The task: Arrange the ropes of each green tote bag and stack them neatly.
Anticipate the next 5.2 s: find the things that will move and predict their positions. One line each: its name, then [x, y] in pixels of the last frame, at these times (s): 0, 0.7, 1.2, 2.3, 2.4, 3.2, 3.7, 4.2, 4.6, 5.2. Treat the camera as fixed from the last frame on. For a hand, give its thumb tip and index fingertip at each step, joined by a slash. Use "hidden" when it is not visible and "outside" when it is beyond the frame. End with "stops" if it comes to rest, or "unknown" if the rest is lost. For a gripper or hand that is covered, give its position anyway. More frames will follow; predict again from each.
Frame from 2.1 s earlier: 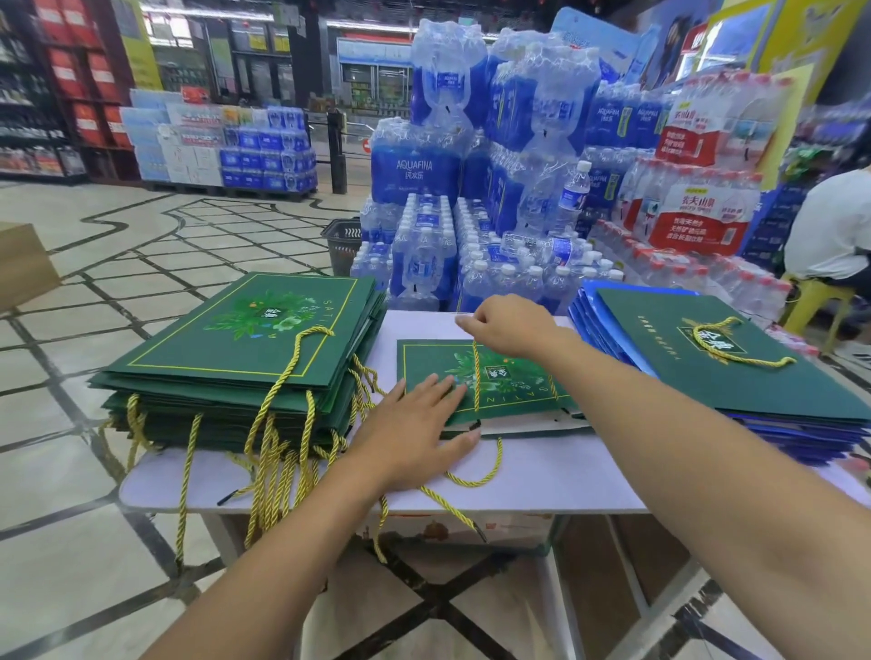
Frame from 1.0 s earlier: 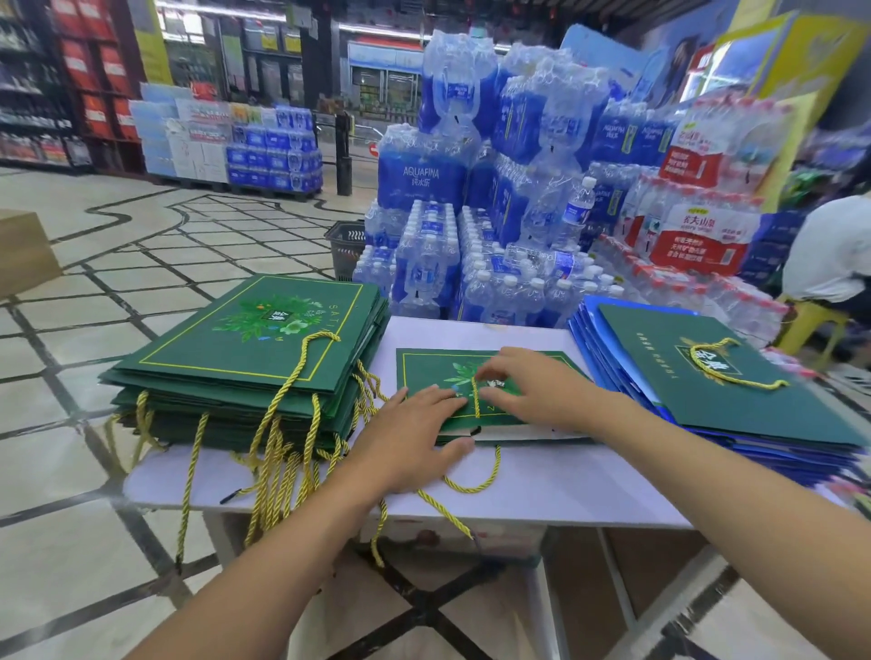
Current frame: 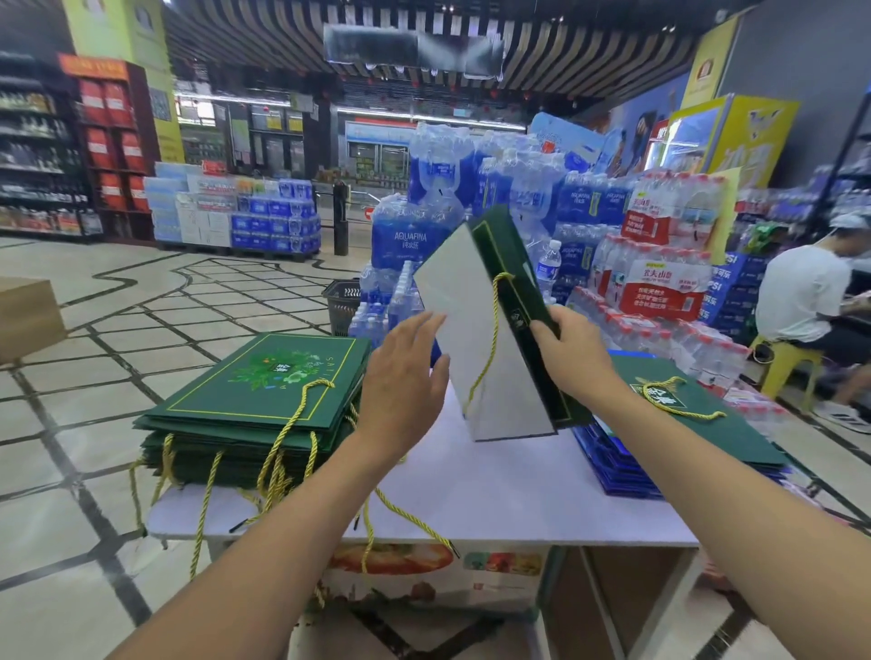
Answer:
green tote bag with yellow rope handles: [497, 331] [470, 449] [479, 438] [468, 445] [465, 443] [464, 418] [475, 441] [485, 443] stops
left hand: [443, 357]/[437, 316] [458, 470]/[459, 447] [451, 441]/[461, 417] [493, 522]/[464, 462] [481, 521]/[476, 462] [455, 465]/[450, 433] [449, 488]/[457, 466] [454, 484]/[459, 452] [452, 481]/[455, 463] [445, 455]/[455, 461]
right hand: [536, 320]/[529, 332] [519, 454]/[527, 423] [486, 458]/[487, 471] [529, 436]/[523, 442] [529, 432]/[522, 436] [502, 459]/[498, 452] [500, 427]/[498, 421] [461, 461]/[462, 462] [459, 465]/[464, 462] [454, 461]/[461, 472]

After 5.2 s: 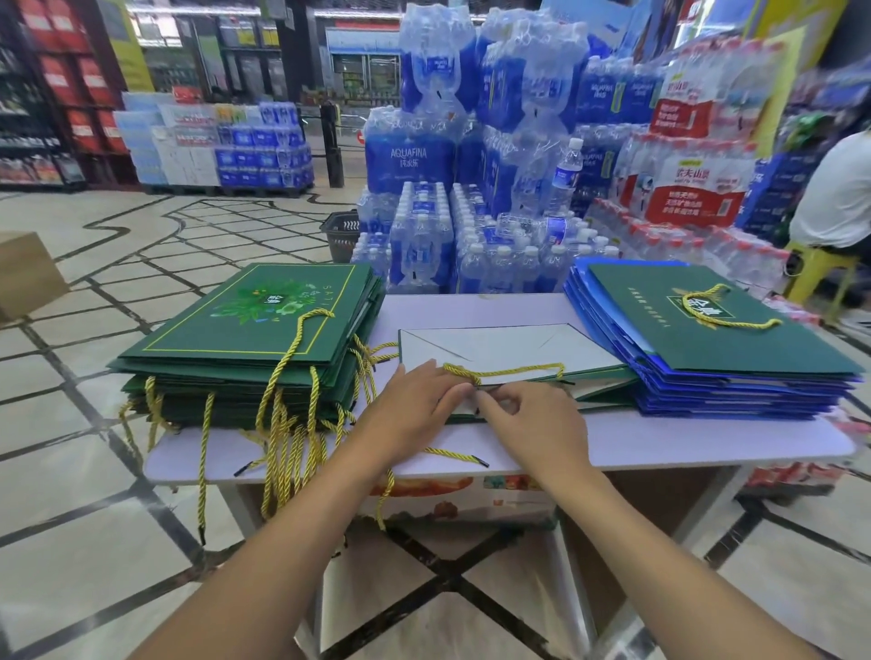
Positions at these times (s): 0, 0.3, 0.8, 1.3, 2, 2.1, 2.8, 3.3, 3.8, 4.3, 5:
green tote bag with yellow rope handles: [509, 367] [507, 361] [500, 364] [505, 370] [502, 370] [500, 370] [505, 372] [503, 362] [503, 347] [494, 297] [502, 375]
left hand: [464, 383]/[474, 389] [464, 377]/[475, 384] [469, 396]/[476, 385] [460, 397]/[446, 387] [436, 405]/[497, 388] [437, 406]/[495, 387] [476, 418]/[485, 377] [474, 390]/[468, 384] [459, 392]/[441, 368] [447, 308]/[434, 235] [490, 392]/[487, 360]
right hand: [474, 388]/[482, 400] [478, 396]/[484, 421] [525, 331]/[520, 331] [478, 346]/[473, 349] [496, 317]/[521, 344] [495, 320]/[518, 348] [505, 366]/[514, 343] [514, 411]/[500, 367] [526, 389]/[521, 354] [547, 317]/[548, 316] [520, 366]/[541, 335]

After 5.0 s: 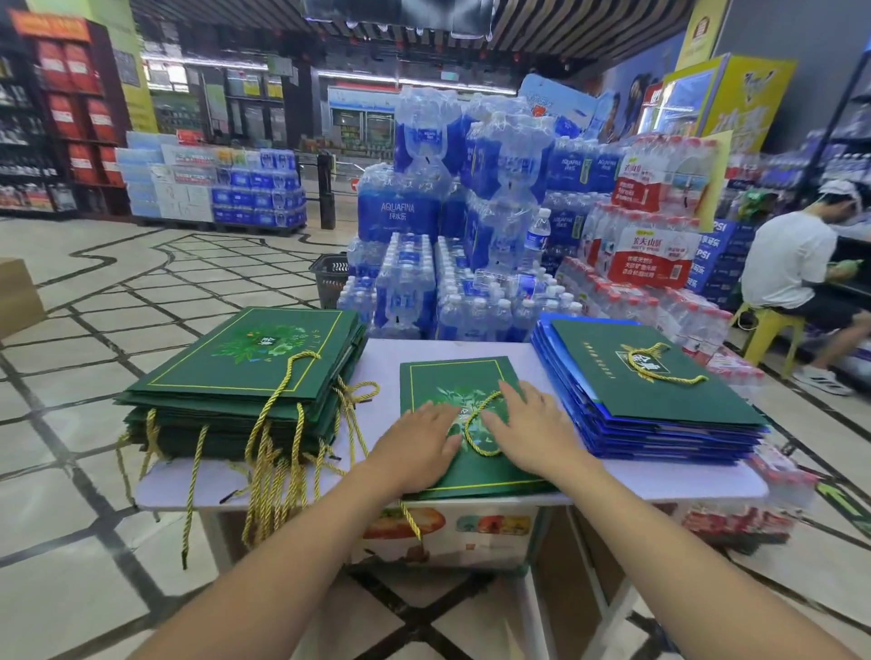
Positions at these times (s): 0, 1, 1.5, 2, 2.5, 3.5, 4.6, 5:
green tote bag with yellow rope handles: [470, 419] [464, 429] [468, 422] [474, 393] [485, 302] [646, 325] [647, 362] [647, 362]
left hand: [458, 434]/[457, 406] [479, 389]/[490, 377] [428, 411]/[413, 382] [441, 395]/[449, 375] [460, 270]/[487, 252] [587, 352]/[595, 352] [334, 334]/[318, 327] [336, 384]/[305, 353]
right hand: [484, 411]/[505, 384] [452, 444]/[469, 411] [455, 443]/[473, 409] [463, 415]/[481, 391] [529, 230]/[519, 228] [689, 352]/[711, 328] [438, 347]/[436, 328] [374, 373]/[348, 339]

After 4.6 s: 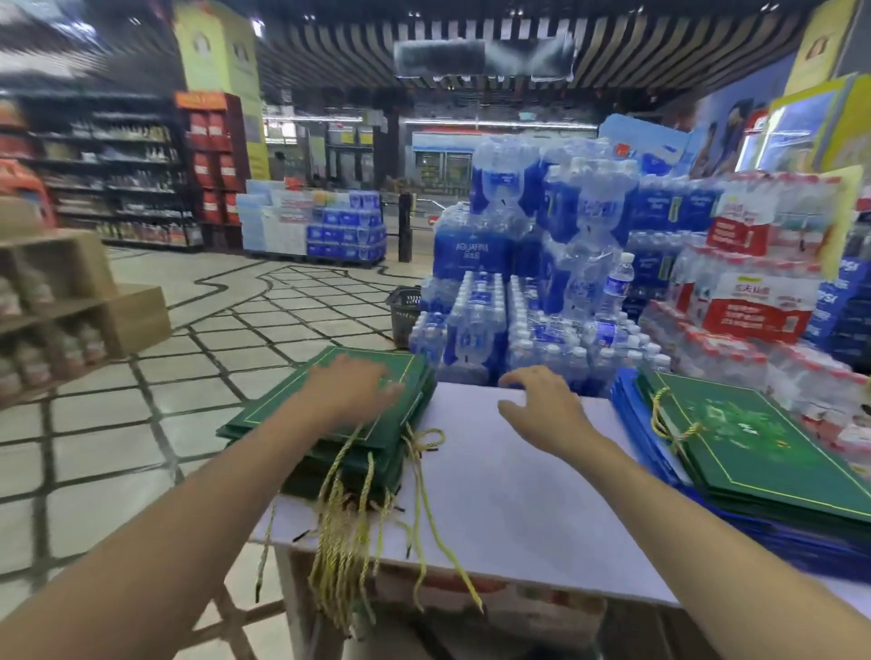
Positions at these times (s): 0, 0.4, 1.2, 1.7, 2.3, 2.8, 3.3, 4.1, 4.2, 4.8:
green tote bag with yellow rope handles: [338, 395] [330, 403] [545, 447] [543, 457] [542, 457] [536, 452] [536, 451] [532, 455] stops
left hand: [401, 382]/[386, 372] [399, 435]/[373, 398] [458, 458]/[488, 453] [516, 460]/[522, 479] [535, 501]/[531, 470] [527, 492]/[526, 461] [521, 482]/[525, 462] [531, 490]/[529, 461] stops
right hand: [502, 402]/[501, 381] [437, 422]/[413, 385] [552, 493]/[536, 467] [541, 488]/[525, 481] [582, 471]/[576, 487] [539, 504]/[537, 487] [558, 485]/[559, 491] [589, 474]/[582, 464] [597, 474]/[583, 463] [582, 482]/[569, 476]

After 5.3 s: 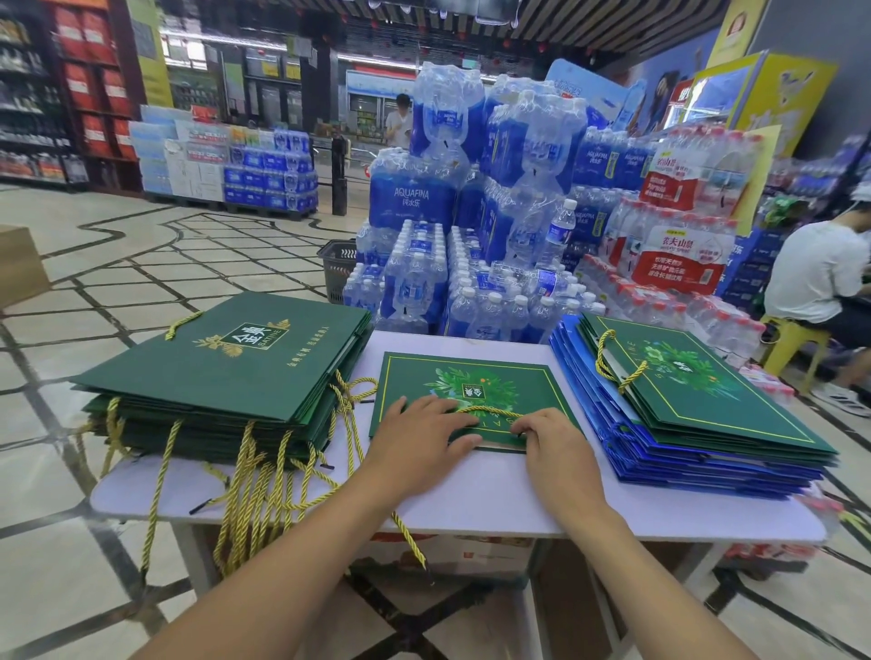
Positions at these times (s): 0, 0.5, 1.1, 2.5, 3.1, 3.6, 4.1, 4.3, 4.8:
left hand: [477, 430]/[477, 411] [477, 427]/[477, 415] [465, 403]/[446, 431] [480, 432]/[479, 408] [479, 439]/[485, 414] [476, 439]/[482, 415] [477, 443]/[479, 410] [476, 443]/[474, 410] [470, 430]/[458, 419]
right hand: [534, 428]/[514, 426] [534, 425]/[522, 424] [531, 419]/[531, 423] [522, 413]/[543, 426] [476, 334]/[474, 349] [453, 343]/[475, 362] [477, 417]/[476, 397] [496, 448]/[488, 423] [514, 416]/[503, 405]

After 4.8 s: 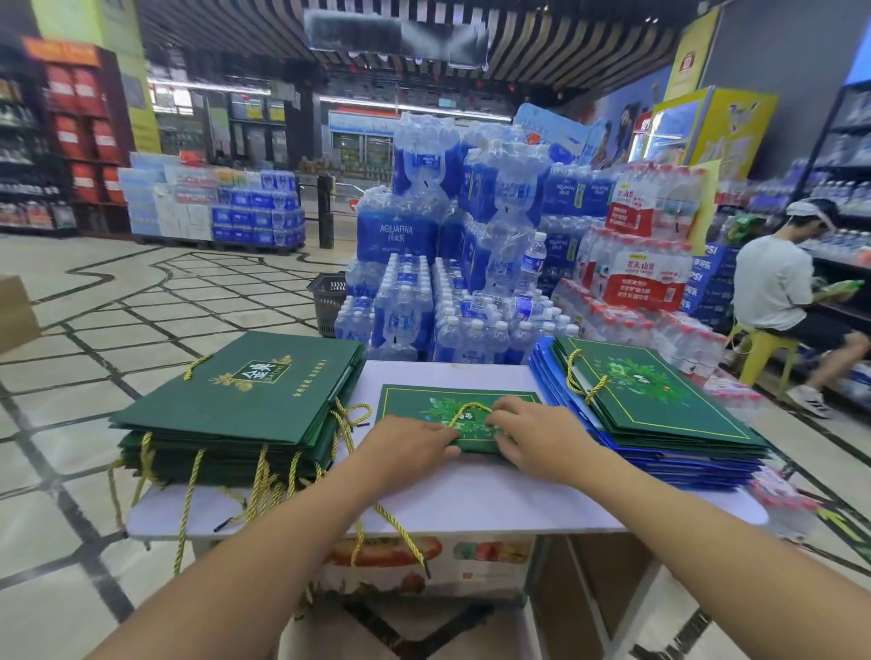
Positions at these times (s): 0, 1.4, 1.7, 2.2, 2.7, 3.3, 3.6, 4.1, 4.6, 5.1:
green tote bag with yellow rope handles: [463, 415] [480, 398] [463, 417] [461, 416] [453, 414] [459, 415] [450, 413] [451, 413] [456, 412] [458, 412]
left hand: [457, 444]/[447, 436] [426, 360]/[440, 353] [434, 445]/[437, 439] [435, 449]/[436, 430] [431, 449]/[433, 427] [430, 453]/[430, 425] [430, 447]/[431, 432] [425, 439]/[431, 434] [421, 434]/[427, 431] [419, 432]/[426, 426]
right hand: [495, 430]/[486, 421] [490, 426]/[476, 404] [487, 444]/[480, 439] [518, 463]/[527, 465] [496, 376]/[497, 386] [449, 379]/[443, 378] [456, 430]/[448, 440] [443, 429]/[439, 436] [439, 428]/[439, 438] [436, 438]/[437, 453]

